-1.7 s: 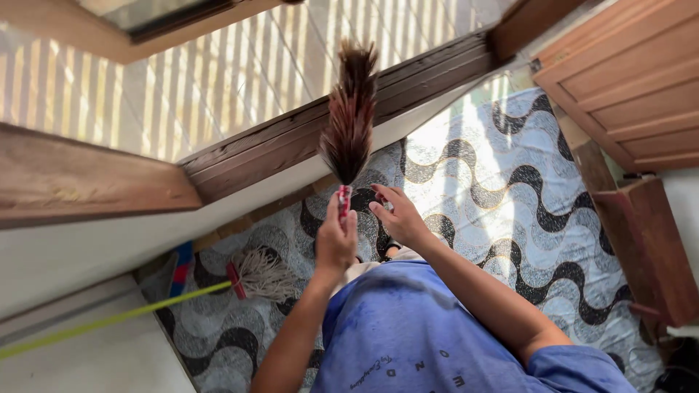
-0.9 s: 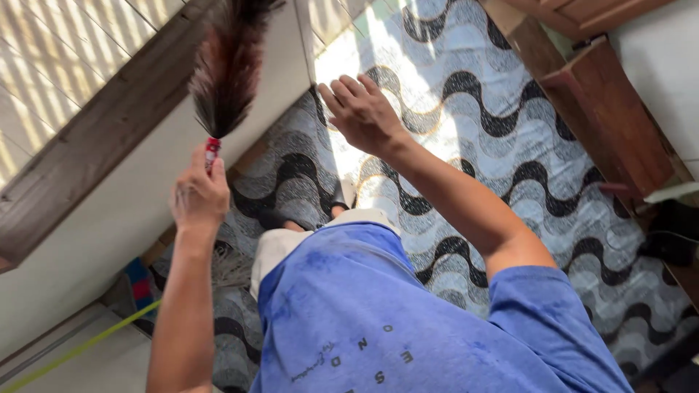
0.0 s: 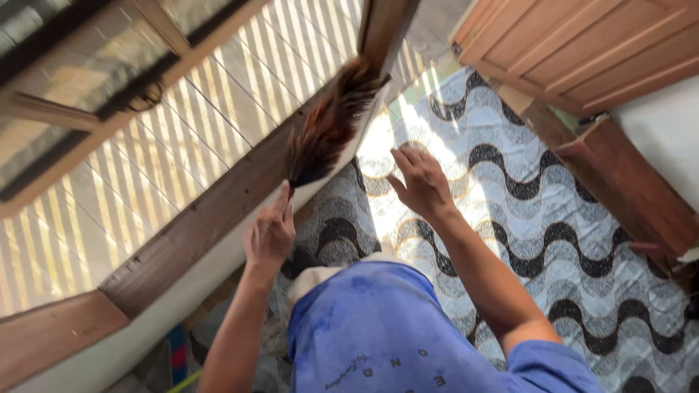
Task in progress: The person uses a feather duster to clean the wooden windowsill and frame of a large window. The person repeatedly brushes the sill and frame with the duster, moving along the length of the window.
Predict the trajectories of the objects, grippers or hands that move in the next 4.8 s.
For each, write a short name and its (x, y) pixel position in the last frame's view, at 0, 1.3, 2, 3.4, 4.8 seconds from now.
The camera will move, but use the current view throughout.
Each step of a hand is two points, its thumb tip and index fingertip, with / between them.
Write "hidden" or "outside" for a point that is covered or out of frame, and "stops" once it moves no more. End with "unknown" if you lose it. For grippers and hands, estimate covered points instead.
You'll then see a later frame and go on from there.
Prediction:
brown feather duster with red handle: (325, 133) (214, 53) (220, 114) (229, 139) (285, 184)
left hand: (289, 206)/(284, 178) (186, 141)/(181, 113) (235, 198)/(217, 182) (265, 236)/(258, 226) (286, 229)/(282, 215)
right hand: (390, 177)/(391, 151) (387, 146)/(387, 124) (335, 179)/(328, 162) (290, 180)/(287, 173) (354, 196)/(349, 182)

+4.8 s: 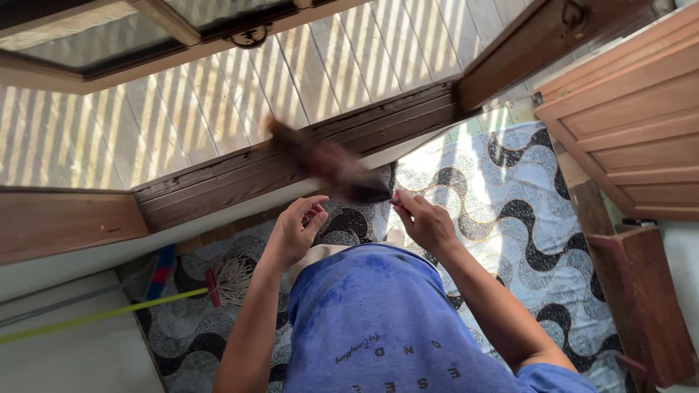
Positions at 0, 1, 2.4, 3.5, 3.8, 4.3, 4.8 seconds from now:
brown feather duster with red handle: (336, 169) (193, 196) (367, 138) (275, 158) (274, 167) (396, 124) (432, 128)
left hand: (325, 214)/(326, 200) (259, 256)/(257, 242) (311, 209)/(313, 191) (275, 225)/(276, 212) (276, 220)/(277, 206) (323, 193)/(327, 179) (369, 194)/(373, 177)
right hand: (396, 208)/(397, 192) (275, 203)/(272, 185) (407, 186)/(409, 174) (326, 185)/(329, 170) (330, 188)/(330, 173) (426, 177)/(431, 162) (462, 185)/(466, 174)

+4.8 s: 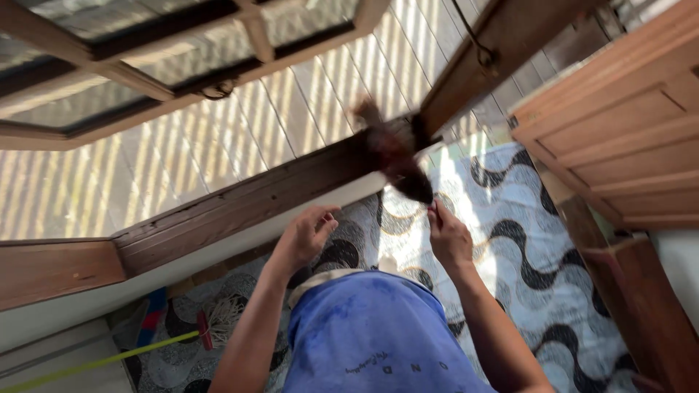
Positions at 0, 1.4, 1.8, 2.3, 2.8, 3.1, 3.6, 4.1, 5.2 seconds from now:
brown feather duster with red handle: (396, 159) (306, 136) (322, 168) (367, 151) (390, 153) (383, 157) (351, 166) (325, 194) (66, 300)
left hand: (336, 226)/(339, 210) (281, 245)/(283, 230) (276, 252)/(278, 238) (287, 257)/(289, 242) (348, 255)/(352, 242) (386, 240)/(379, 218) (317, 237)/(311, 215) (302, 273)/(296, 251) (117, 377)/(88, 365)
right hand: (430, 211)/(434, 200) (351, 192)/(351, 173) (373, 203)/(370, 191) (402, 199)/(403, 190) (405, 213)/(406, 207) (381, 222)/(376, 219) (419, 218)/(424, 199) (398, 189)/(398, 157) (283, 244)/(271, 210)

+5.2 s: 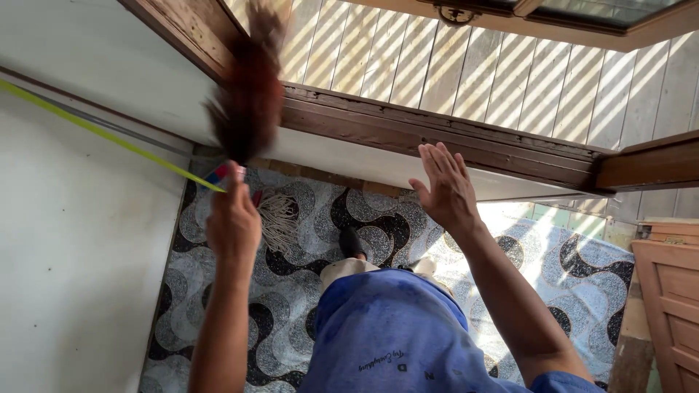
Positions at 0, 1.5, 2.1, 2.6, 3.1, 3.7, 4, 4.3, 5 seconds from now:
brown feather duster with red handle: (249, 104) (309, 21) (379, 91) outside outside outside outside outside outside
left hand: (243, 187)/(231, 163) (321, 158)/(307, 135) (413, 185)/(399, 163) (364, 164)/(357, 137) (353, 164)/(347, 139) (361, 164)/(356, 140) (375, 164)/(369, 138) (386, 168)/(385, 144) (394, 172)/(395, 150)
right hand: (410, 182)/(422, 147) (452, 152)/(461, 118) (391, 169)/(389, 162) outside outside outside outside outside (670, 54)/(666, 57)

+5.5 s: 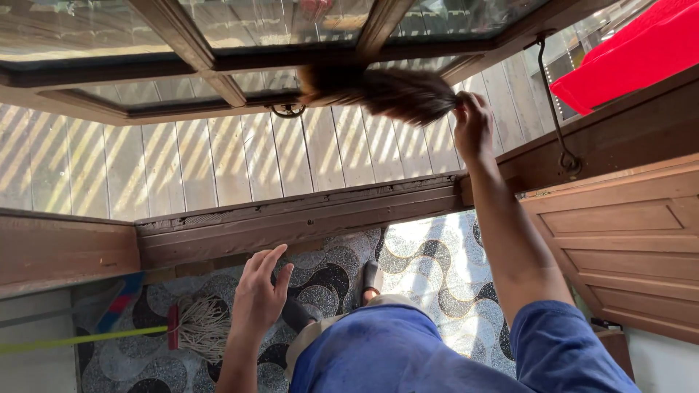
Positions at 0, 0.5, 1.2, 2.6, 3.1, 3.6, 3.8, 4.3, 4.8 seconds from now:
brown feather duster with red handle: (391, 93) (479, 55) (348, 113) (141, 89) (197, 116) (267, 37) (322, 93) (544, 33) (410, 44)
left hand: (290, 268)/(284, 247) (292, 265)/(286, 244) (290, 285)/(281, 264) (260, 308)/(250, 287) (256, 318)/(245, 297) (268, 312)/(257, 291) (277, 310)/(267, 287) (301, 296)/(292, 271) (311, 292)/(302, 266)
right hand: (455, 104)/(456, 96) (463, 105)/(455, 102) (410, 106)/(414, 107) (271, 122)/(275, 112) (292, 115)/(292, 107) (355, 94)/(357, 79) (397, 93)/(399, 92) (424, 89)/(420, 92) (429, 96)/(440, 63)

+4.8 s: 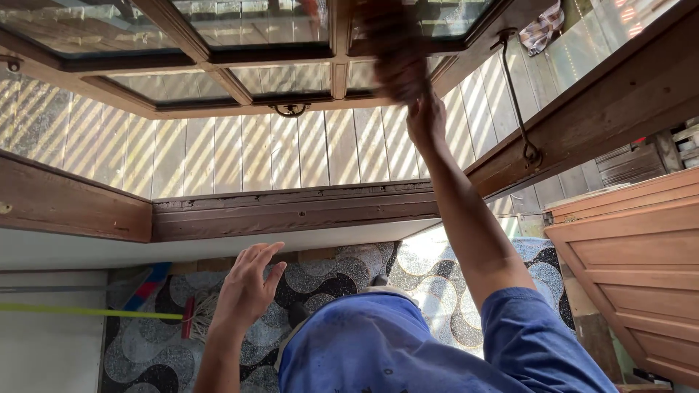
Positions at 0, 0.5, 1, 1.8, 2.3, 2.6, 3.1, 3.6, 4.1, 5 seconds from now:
brown feather duster with red handle: (396, 49) (344, 103) (339, 113) (347, 207) (346, 203) (302, 205) (230, 211) (226, 225) (210, 232) (137, 259)
left hand: (283, 268)/(279, 244) (278, 272)/(275, 252) (277, 271)/(275, 250) (284, 260)/(289, 245) (274, 273)/(278, 256) (264, 284)/(267, 266) (245, 300)/(245, 285) (275, 304)/(275, 294) (228, 300)/(225, 295) (161, 336)/(145, 323)
right hand: (417, 99)/(424, 66) (413, 104)/(415, 103) (405, 129)/(405, 132) (387, 249)/(390, 244) (371, 264)/(371, 258) (343, 256)/(344, 237) (280, 247)/(281, 228) (277, 262)/(275, 253) (271, 278)/(265, 267) (289, 259)/(288, 253)

